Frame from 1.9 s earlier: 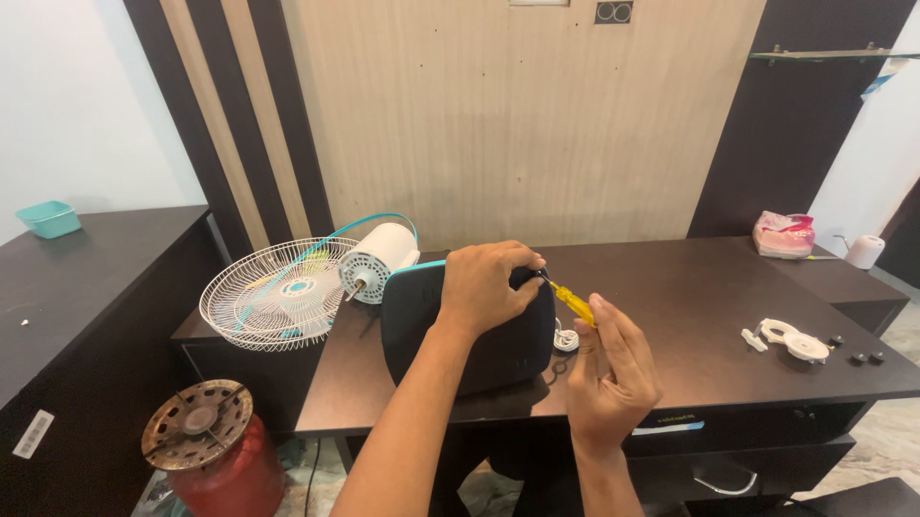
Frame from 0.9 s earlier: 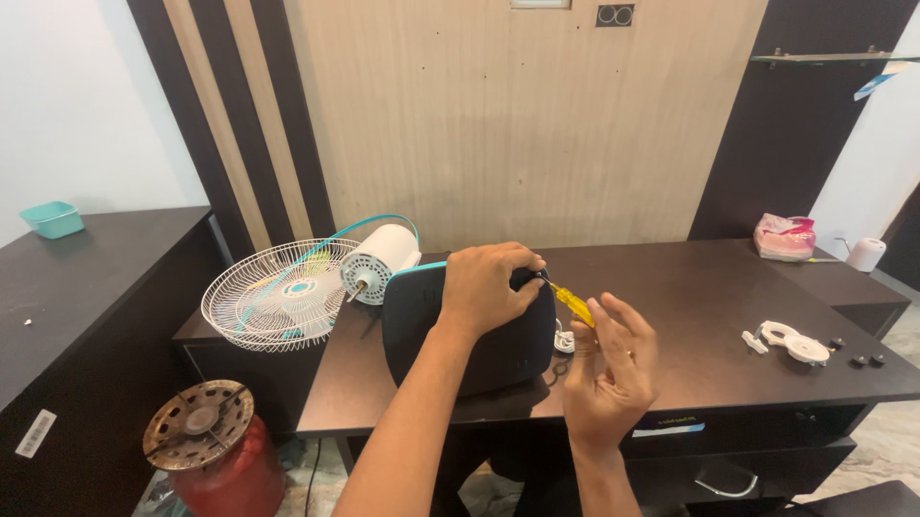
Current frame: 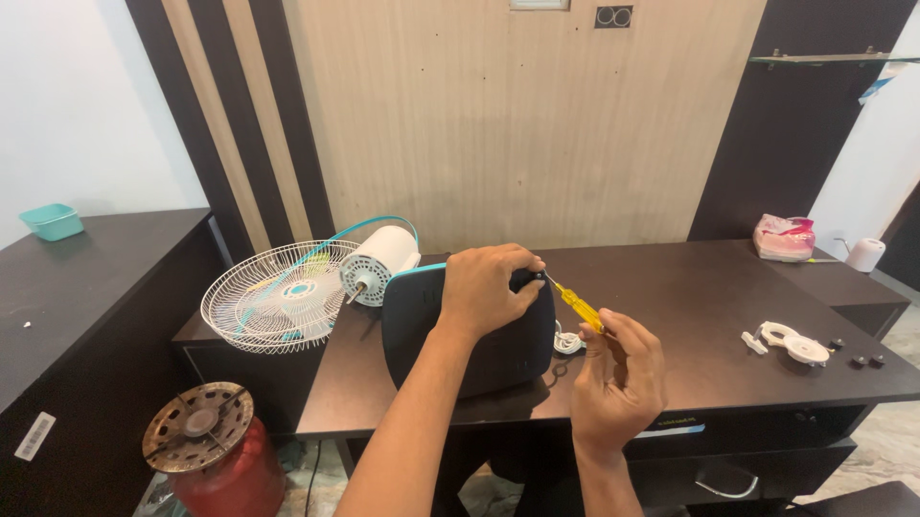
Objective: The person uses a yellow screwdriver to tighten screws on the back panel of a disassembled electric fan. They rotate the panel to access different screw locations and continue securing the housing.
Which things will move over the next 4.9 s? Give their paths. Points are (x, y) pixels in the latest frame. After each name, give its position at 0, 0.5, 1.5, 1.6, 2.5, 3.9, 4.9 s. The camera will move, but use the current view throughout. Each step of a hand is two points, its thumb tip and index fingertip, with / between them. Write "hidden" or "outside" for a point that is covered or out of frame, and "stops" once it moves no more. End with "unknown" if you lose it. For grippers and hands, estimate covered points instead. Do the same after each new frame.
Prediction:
right hand: (588, 323)/(603, 311) (588, 325)/(604, 313) (584, 324)/(603, 320) (584, 325)/(603, 320) (564, 330)/(578, 315) stops

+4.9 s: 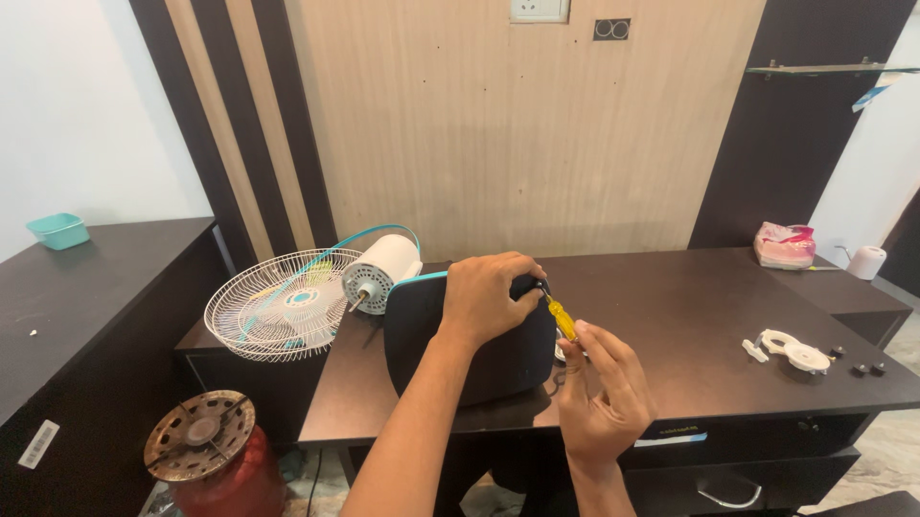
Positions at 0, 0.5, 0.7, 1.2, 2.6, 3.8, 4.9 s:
yellow screwdriver: (559, 314) (562, 313) (565, 316) (566, 316) (564, 317) (560, 310) (617, 359)
right hand: (565, 338)/(578, 327) (567, 339)/(577, 326) (571, 338)/(585, 321) (571, 335)/(587, 319) (568, 339)/(576, 322) (572, 336)/(573, 324) (644, 335)/(630, 316)

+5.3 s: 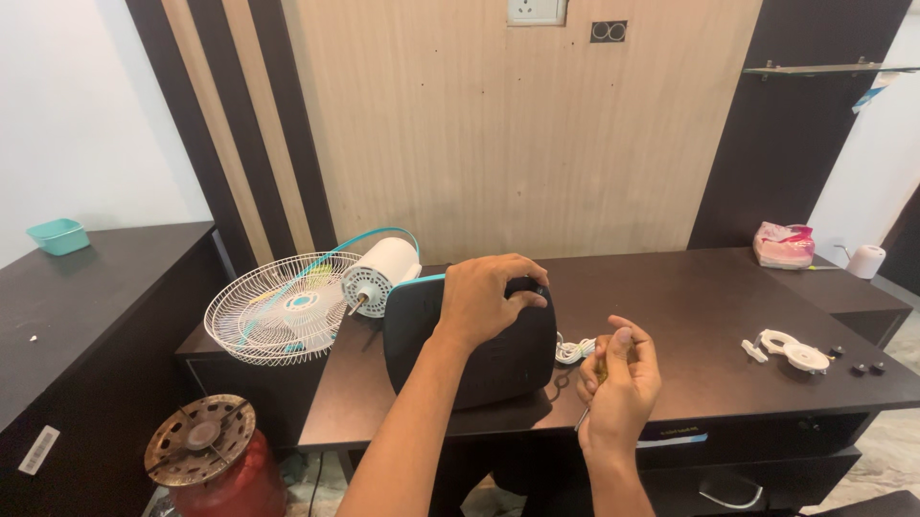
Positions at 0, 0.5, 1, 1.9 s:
yellow screwdriver: (601, 373) (583, 387) (592, 392) (883, 372)
small black rubber foot: (536, 286) (554, 293) (600, 319) (839, 356)
left hand: (543, 301)/(539, 282) (554, 304)/(555, 285) (591, 330)/(601, 309) (707, 414)/(715, 367)
right hand: (625, 327)/(608, 321) (593, 328)/(565, 323) (617, 325)/(594, 337) (848, 355)/(859, 362)

